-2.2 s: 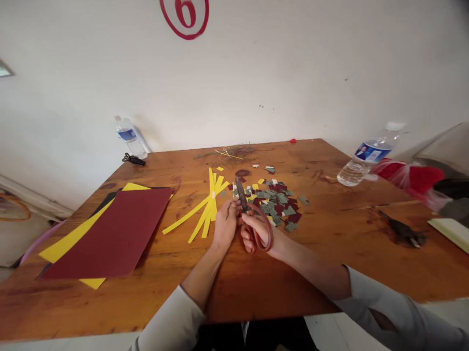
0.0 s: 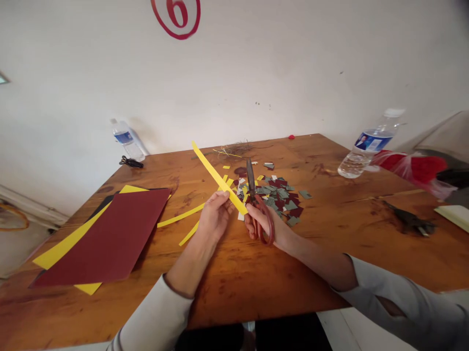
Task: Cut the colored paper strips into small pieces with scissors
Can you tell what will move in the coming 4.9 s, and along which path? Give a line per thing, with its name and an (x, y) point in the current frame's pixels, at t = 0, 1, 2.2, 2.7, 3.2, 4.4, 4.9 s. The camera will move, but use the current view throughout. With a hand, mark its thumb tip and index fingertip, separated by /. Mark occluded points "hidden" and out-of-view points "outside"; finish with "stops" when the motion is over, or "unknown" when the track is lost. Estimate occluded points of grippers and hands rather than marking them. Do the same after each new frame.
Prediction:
red-handled scissors: (254, 200) (258, 201) (259, 202) (260, 199) (261, 201) (264, 198) (249, 206)
long yellow paper strip: (219, 179) (229, 181) (219, 180) (224, 171) (230, 168) (211, 194) (177, 193)
left hand: (231, 192)/(227, 196) (243, 199)/(244, 188) (238, 198)/(239, 190) (251, 202)/(250, 205) (249, 202)/(248, 202) (241, 200)/(236, 200) (217, 171)/(210, 175)
right hand: (244, 204)/(249, 219) (246, 215)/(255, 219) (243, 212)/(257, 229) (244, 212)/(251, 222) (243, 212)/(251, 215) (243, 206)/(255, 212) (241, 212)/(250, 220)

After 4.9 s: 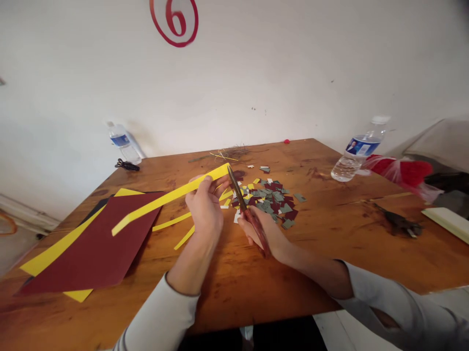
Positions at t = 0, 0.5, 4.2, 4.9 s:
red-handled scissors: (244, 209) (240, 212) (249, 200) (249, 201)
long yellow paper strip: (172, 196) (165, 197) (196, 182) (196, 181)
left hand: (213, 174)/(206, 178) (209, 175)/(206, 180) (232, 167)/(230, 174) (232, 167)/(229, 173)
right hand: (237, 215)/(246, 223) (239, 211)/(243, 229) (246, 204)/(249, 216) (245, 203)/(248, 216)

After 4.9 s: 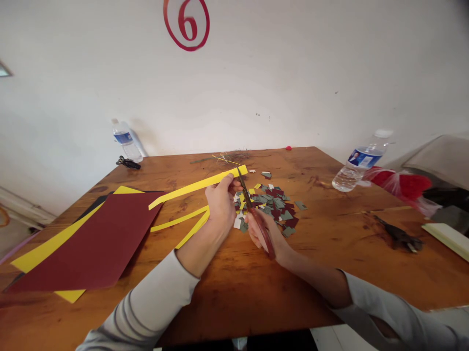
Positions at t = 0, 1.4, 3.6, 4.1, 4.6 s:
left hand: (236, 172)/(233, 178) (240, 172)/(236, 179) (247, 182)/(243, 188) stops

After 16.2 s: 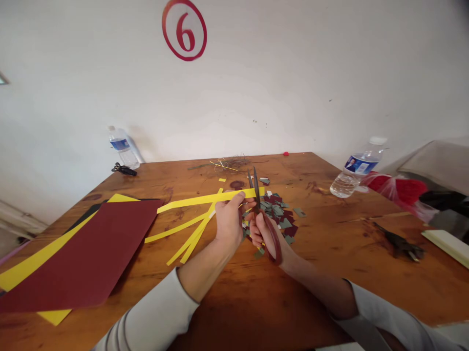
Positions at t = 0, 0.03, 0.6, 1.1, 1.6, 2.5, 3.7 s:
long yellow paper strip: (210, 198) (210, 198) (212, 197) (198, 196) (205, 198) (208, 198) (210, 199)
left hand: (248, 193)/(241, 195) (249, 193)/(241, 195) (244, 193)/(242, 196) (232, 184)/(231, 187) (245, 186)/(239, 195) (248, 188)/(242, 203) (251, 193)/(245, 207)
right hand: (255, 211)/(248, 223) (255, 211)/(247, 223) (256, 211)/(253, 223) (253, 215)/(242, 224) (245, 218)/(248, 232) (243, 219)/(246, 228) (251, 217)/(248, 230)

